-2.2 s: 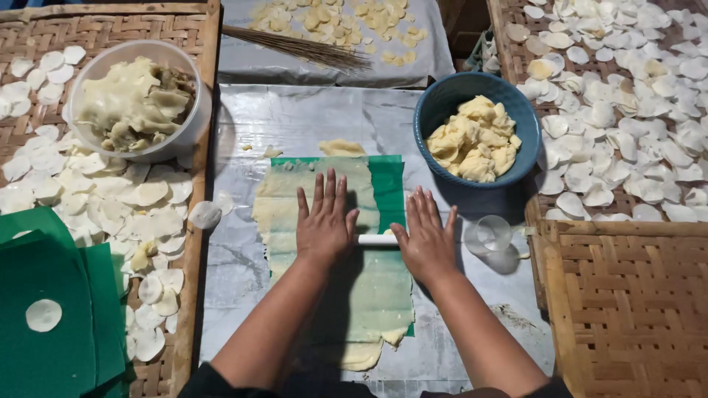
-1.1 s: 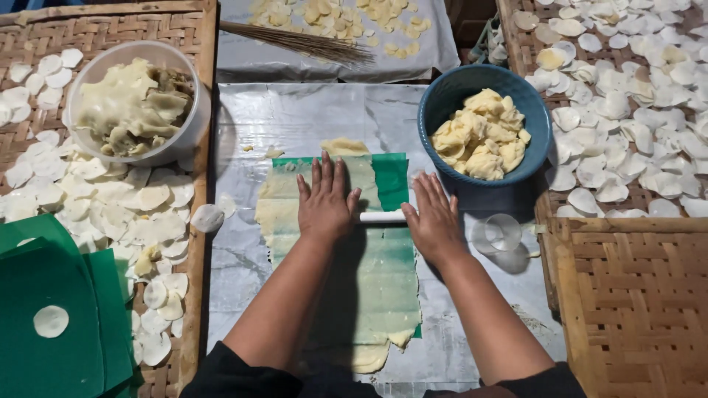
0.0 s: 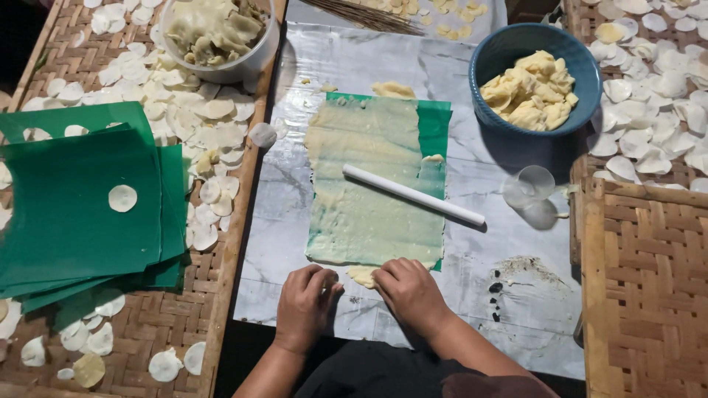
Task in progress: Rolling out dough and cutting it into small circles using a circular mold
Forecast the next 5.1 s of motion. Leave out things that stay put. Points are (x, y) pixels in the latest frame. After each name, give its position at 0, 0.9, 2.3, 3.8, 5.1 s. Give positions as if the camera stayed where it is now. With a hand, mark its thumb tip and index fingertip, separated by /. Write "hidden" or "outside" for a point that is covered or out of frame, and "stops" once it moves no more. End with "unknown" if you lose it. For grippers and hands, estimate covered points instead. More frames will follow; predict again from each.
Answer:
white pipe rolling pin: (414, 196) (414, 196) (408, 183) (410, 172) (422, 149)
large dough scrap: (363, 276) (359, 267) (440, 132) (446, 93) (446, 93)
left hand: (341, 287)/(332, 274) (349, 268)/(366, 274) (416, 148)/(416, 144) (392, 121)/(374, 88) (400, 139)/(395, 114)
right hand: (375, 282)/(376, 274) (385, 298)/(364, 283) (456, 207)/(453, 188) (443, 145)/(460, 118) (442, 152)/(460, 130)

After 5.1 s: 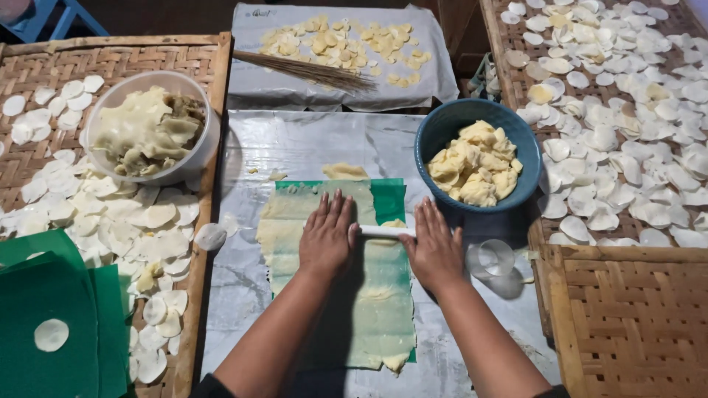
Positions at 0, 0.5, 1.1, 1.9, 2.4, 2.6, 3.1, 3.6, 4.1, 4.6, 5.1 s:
white pipe rolling pin: (383, 231) (382, 239) (386, 250) (374, 232) (367, 209) (366, 215) (379, 224) (399, 221) (436, 219) (395, 227) (394, 232)
flat oblong dough scrap: (345, 171) (345, 171) (345, 171) (345, 171) (345, 171) (345, 171) (345, 171) (355, 160) (396, 225) (387, 207) (387, 207)
left hand: (358, 225)/(350, 198) (358, 228)/(345, 203) (351, 261)/(343, 227) (377, 313)/(362, 272) (370, 324)/(360, 282) (372, 337)/(359, 288) (334, 188)/(335, 177) (351, 169)/(342, 159) (382, 225)/(391, 210) (368, 201)/(362, 173) (374, 206)/(355, 173)
right hand: (402, 234)/(417, 208) (400, 241)/(418, 214) (402, 269)/(421, 235) (355, 269)/(368, 228) (376, 202)/(378, 175) (417, 237)/(410, 214) (415, 246)/(410, 230) (441, 250)/(438, 232) (473, 270)/(470, 238) (426, 240)/(412, 211) (406, 235)/(425, 208)

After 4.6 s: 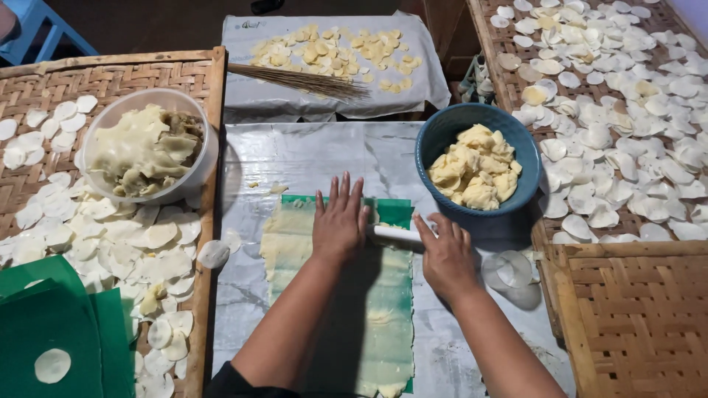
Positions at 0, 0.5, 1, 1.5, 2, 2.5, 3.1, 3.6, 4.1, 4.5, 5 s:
white pipe rolling pin: (396, 234) (395, 240) (383, 229) (377, 235) (395, 230) (393, 247) (392, 232) (392, 222) (387, 209) (384, 200) (383, 196)
left hand: (368, 209)/(361, 181) (373, 213)/(353, 181) (361, 321)/(341, 282) (349, 265)/(340, 230) (372, 204)/(354, 174) (362, 242)/(356, 212) (357, 225)/(345, 194) (360, 211)/(350, 186) (359, 198)/(345, 173) (357, 181)/(339, 154) (346, 161)/(338, 137)
right hand: (428, 247)/(413, 217) (407, 241)/(425, 214) (358, 219)/(365, 193) (365, 229)/(371, 193) (417, 242)/(413, 221) (401, 260)/(415, 227) (399, 257)/(420, 220) (395, 254)/(419, 218) (393, 245)/(416, 208) (404, 233)/(417, 203) (417, 219)/(402, 195)

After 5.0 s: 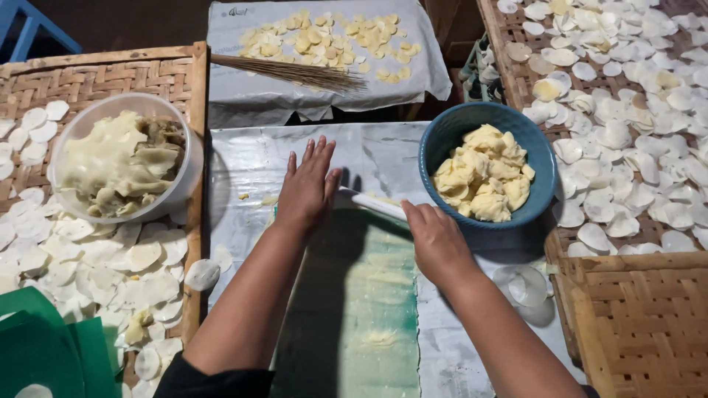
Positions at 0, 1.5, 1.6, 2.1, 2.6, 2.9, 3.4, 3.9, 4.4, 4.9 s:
white pipe rolling pin: (382, 206) (302, 231) (300, 227) (300, 215) (299, 206) (284, 205) (324, 302) (332, 342) (352, 374) outside
left hand: (340, 170)/(332, 143) (267, 203)/(250, 178) (268, 193)/(249, 169) (268, 189)/(253, 165) (252, 157)/(231, 137) (233, 188)/(220, 160) (299, 264)/(268, 232) (317, 310)/(289, 275) (323, 328)/(291, 296) (334, 367)/(295, 337)
right hand: (419, 229)/(403, 203) (311, 211)/(320, 177) (309, 207)/(322, 172) (314, 194)/(326, 165) (333, 214)/(333, 196) (332, 213)/(325, 196) (343, 300)/(347, 259) (366, 303)/(369, 266) (384, 315)/(385, 278) (392, 346)/(393, 309)

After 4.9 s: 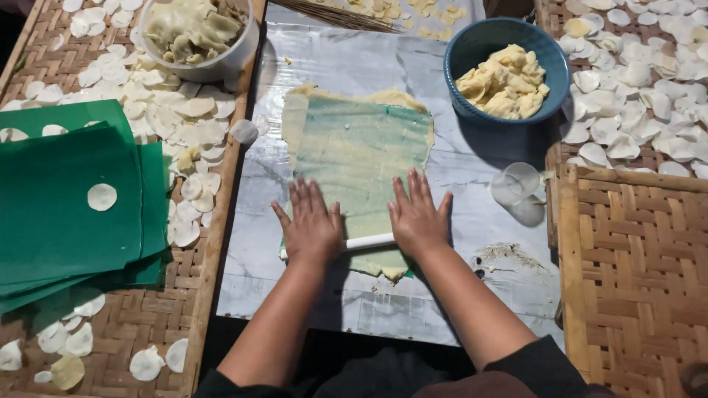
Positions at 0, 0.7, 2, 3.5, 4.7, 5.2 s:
white pipe rolling pin: (357, 243) (345, 278) (316, 182) (324, 183) (325, 251) (371, 213)
left hand: (340, 203)/(312, 182) (296, 292)/(306, 265) (287, 152)/(280, 126) (306, 167)/(293, 141) (293, 251)/(281, 218) (333, 214)/(336, 196)
right hand: (389, 203)/(395, 180) (393, 287)/(385, 262) (342, 161)/(358, 135) (340, 186)/(354, 161) (344, 267)/(352, 233) (416, 233)/(406, 215)

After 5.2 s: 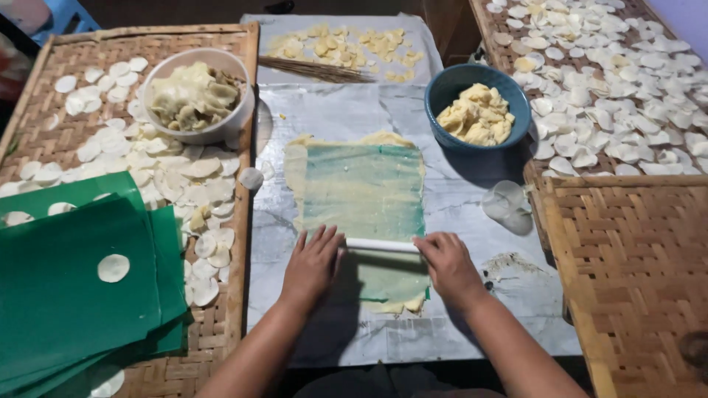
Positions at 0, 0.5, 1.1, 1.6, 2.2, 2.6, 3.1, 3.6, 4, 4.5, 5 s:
white pipe rolling pin: (379, 245) (399, 267) (402, 257) (397, 289) (351, 278) (309, 256) (313, 248) (358, 240) (374, 231) (400, 231) (397, 213)
small dough scrap: (414, 304) (414, 304) (414, 304) (414, 304) (414, 304) (418, 312) (423, 245) (418, 227) (418, 225) (420, 219) (420, 219)
left hand: (344, 252)/(344, 234) (367, 275)/(362, 241) (374, 244)/(361, 217) (368, 292)/(364, 260) (325, 337)/(326, 315) (313, 320)/(306, 303) (313, 313)/(307, 294) (332, 298)/(333, 278) (344, 286)/(345, 266) (351, 254)/(363, 231) (369, 197)/(360, 174)
right hand: (426, 258)/(413, 242) (432, 272)/(438, 241) (429, 259)/(434, 232) (427, 293)/(427, 262) (418, 326)/(422, 304) (432, 328)/(430, 321) (438, 247)/(426, 244) (436, 244)/(426, 218) (425, 232)/(432, 219) (440, 218)/(440, 201) (421, 201)/(431, 179)

